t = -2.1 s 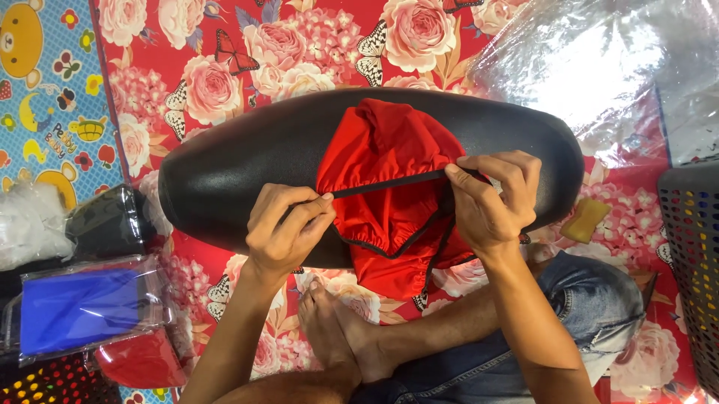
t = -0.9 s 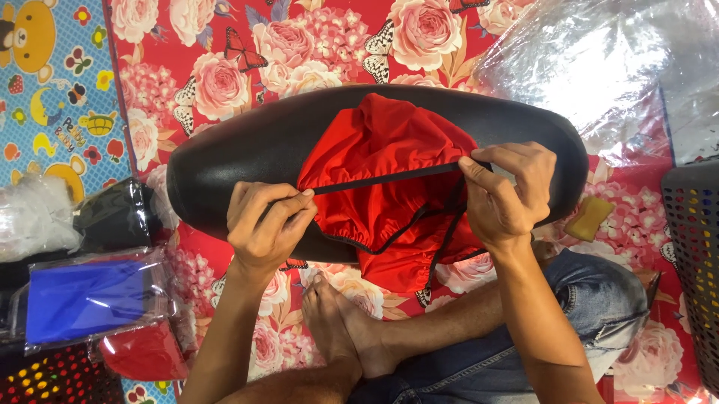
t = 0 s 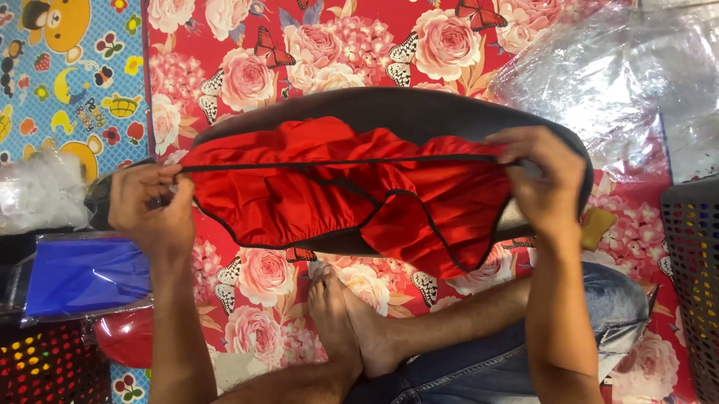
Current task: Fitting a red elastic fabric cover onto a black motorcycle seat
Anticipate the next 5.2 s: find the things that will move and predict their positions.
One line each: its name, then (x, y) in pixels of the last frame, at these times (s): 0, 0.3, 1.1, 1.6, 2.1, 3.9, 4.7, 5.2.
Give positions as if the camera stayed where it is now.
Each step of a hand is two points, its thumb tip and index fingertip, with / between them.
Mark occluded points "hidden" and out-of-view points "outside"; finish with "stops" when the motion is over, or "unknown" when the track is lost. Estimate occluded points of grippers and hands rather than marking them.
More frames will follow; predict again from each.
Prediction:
red elastic seat cover: (354, 189) (375, 190) (372, 150) (366, 159) (358, 206) (405, 172) (372, 124) (347, 103)
left hand: (179, 174)/(170, 168) (166, 182)/(153, 178) (165, 203)/(147, 176) (117, 226)/(82, 181) (133, 228)/(123, 176) (130, 174)/(111, 106) (155, 170)/(142, 110) (119, 136)/(79, 88)
right hand: (510, 169)/(503, 164) (581, 156)/(586, 158) (575, 139)/(625, 75) (667, 134)/outside (713, 204)/(682, 167) outside outside outside

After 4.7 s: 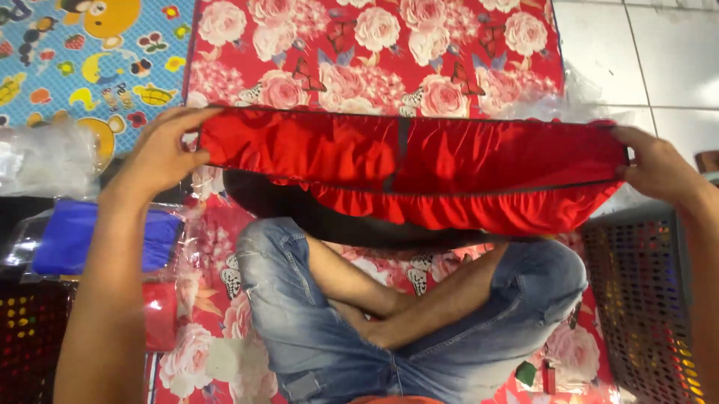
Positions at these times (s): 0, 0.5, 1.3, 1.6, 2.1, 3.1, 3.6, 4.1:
red elastic seat cover: (410, 166) (413, 143) (371, 149) (370, 159) (370, 186) (373, 186) (373, 187) (361, 231)
left hand: (202, 162)/(218, 106) (199, 120)/(194, 71) (223, 188)/(223, 193) (215, 198)/(226, 202) (226, 209)/(233, 211) (223, 198)/(227, 199) (211, 184)/(217, 187) (233, 174)/(239, 175)
right hand: (630, 174)/(613, 134) (644, 142)/(646, 127) (530, 208)/(528, 211) (539, 221)/(530, 222) (527, 218)/(522, 217) (540, 217)/(539, 205) (553, 218)/(548, 202) (513, 204)/(506, 202)

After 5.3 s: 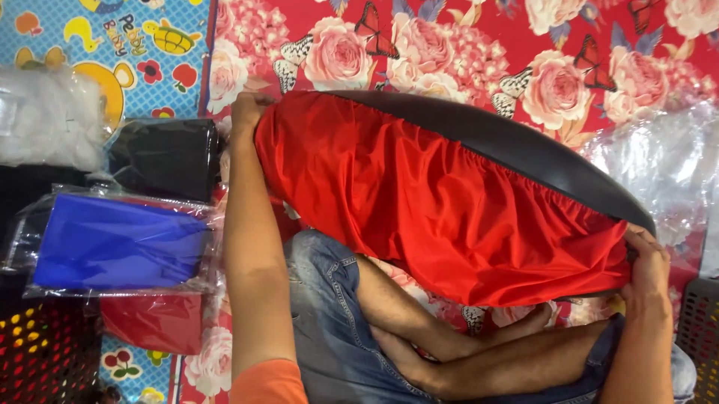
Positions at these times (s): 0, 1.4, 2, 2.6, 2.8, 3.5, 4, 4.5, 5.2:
red elastic seat cover: (433, 208) (441, 207) (449, 207) (481, 206) (487, 206) (460, 223) (458, 219) (423, 183) (429, 189)
black motorcycle seat: (455, 189) (455, 189) (455, 189) (455, 189) (455, 189) (455, 189) (455, 189) (455, 189) (436, 199)
left hand: (272, 108)/(273, 102) (259, 177)/(261, 167) (256, 189)/(250, 179) (447, 280)/(446, 260) (448, 257)/(450, 239) (407, 303)/(421, 310) (445, 297)/(442, 295) (427, 294)/(421, 288) (348, 235)/(334, 227)
right hand: (630, 234)/(624, 225) (621, 224)/(616, 220) (638, 232)/(633, 219) (715, 245)/(715, 235) (692, 241)/(692, 229) (646, 236)/(639, 225) (654, 253)/(651, 244) (593, 239)/(596, 229) (590, 282)/(585, 259)

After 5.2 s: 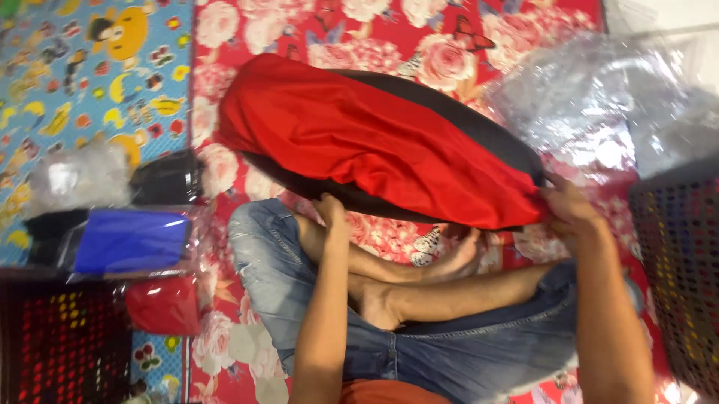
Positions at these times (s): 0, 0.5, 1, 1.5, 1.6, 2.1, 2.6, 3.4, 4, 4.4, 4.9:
red elastic seat cover: (376, 146) (393, 156) (387, 158) (392, 158) (389, 158) (414, 147) (422, 141) (409, 137) (419, 145) (430, 145) (435, 149)
black motorcycle seat: (382, 151) (412, 151) (453, 137) stops
left hand: (323, 196)/(317, 197) (387, 228)/(390, 220) (465, 209)/(448, 208) (440, 228)/(442, 242) (451, 250)/(452, 277) (521, 197)/(495, 207) (560, 170)/(544, 168) (554, 168)/(550, 169) (577, 138)/(570, 139) (579, 144)/(568, 151) (567, 168)/(543, 157)
right hand: (543, 192)/(540, 175) (588, 198)/(580, 195) (562, 200)/(559, 200) (561, 198)/(559, 203) (561, 193)/(558, 192) (516, 218)/(526, 215) (560, 220)/(534, 202) (546, 211)/(538, 213) (547, 218)/(544, 219) (535, 216)/(531, 215) (552, 219)/(548, 215)

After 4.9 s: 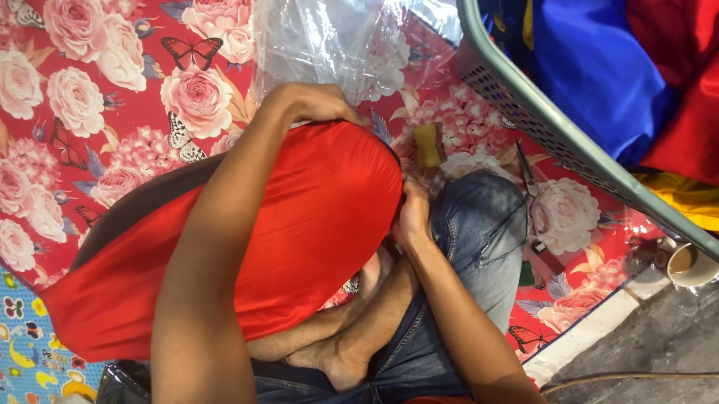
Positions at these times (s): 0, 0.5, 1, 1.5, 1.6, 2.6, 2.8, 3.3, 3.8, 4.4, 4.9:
red elastic seat cover: (236, 247) (254, 233) (264, 225) (268, 221) (263, 219) (247, 222) (244, 232) (247, 229) (276, 218) (267, 222) (216, 268)
black motorcycle seat: (234, 238) (234, 238) (234, 238) (234, 238) (234, 238) (243, 233) (242, 240) (253, 229) (283, 209) (275, 206) (257, 203)
left hand: (366, 133)/(350, 127) (342, 106)/(331, 114) (291, 142)/(287, 136) (270, 114)/(262, 104) (269, 113)/(266, 108) (182, 330)/(206, 320) (209, 307)/(222, 305) (245, 311)/(247, 316) (262, 286)/(275, 279) (284, 292)/(304, 282) (310, 287)/(314, 280)
right hand: (401, 183)/(393, 186) (422, 172)/(415, 166) (434, 171)/(434, 170) (438, 166)/(434, 164) (437, 167)/(435, 163) (423, 153)/(432, 153) (417, 154)/(425, 153) (411, 145)/(427, 136) (415, 148)/(436, 133) (391, 146)/(420, 120) (287, 235)/(270, 219)

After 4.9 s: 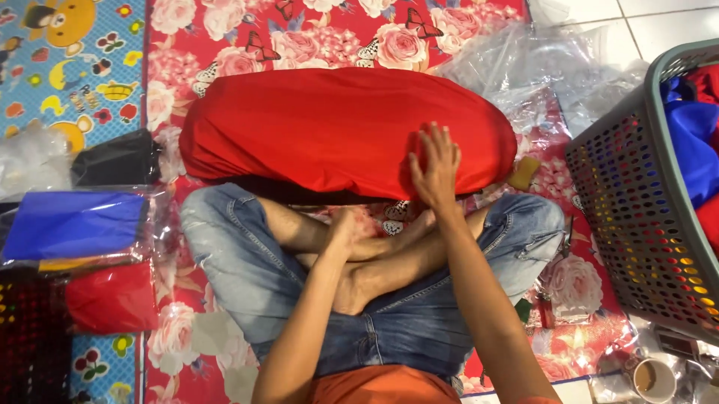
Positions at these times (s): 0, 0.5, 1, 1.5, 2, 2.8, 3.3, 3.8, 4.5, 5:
red elastic seat cover: (348, 132) (374, 117) (382, 113) (383, 106) (380, 103) (391, 120) (383, 124) (369, 116) stops
small yellow sponge: (524, 173) (524, 173) (524, 173) (524, 173) (524, 173) (524, 173) (550, 187) (564, 142) (462, 124) (453, 126)
left hand: (359, 214)/(364, 213) (337, 47)/(340, 52) (368, 64)/(363, 60) (372, 51)/(357, 51) (366, 37)/(357, 39) (342, 54)/(332, 56) (299, 72)/(297, 58) (294, 100)/(279, 84) (289, 101)/(276, 84) (285, 102)/(272, 86)
right hand: (412, 153)/(419, 131) (369, 171)/(369, 144) (364, 175)/(364, 143) (374, 159)/(387, 138) (405, 132)/(428, 106) (413, 133)/(429, 113) (560, 175)/(585, 178) (562, 151)/(580, 141) (468, 139)/(466, 131) (473, 136)/(468, 130)

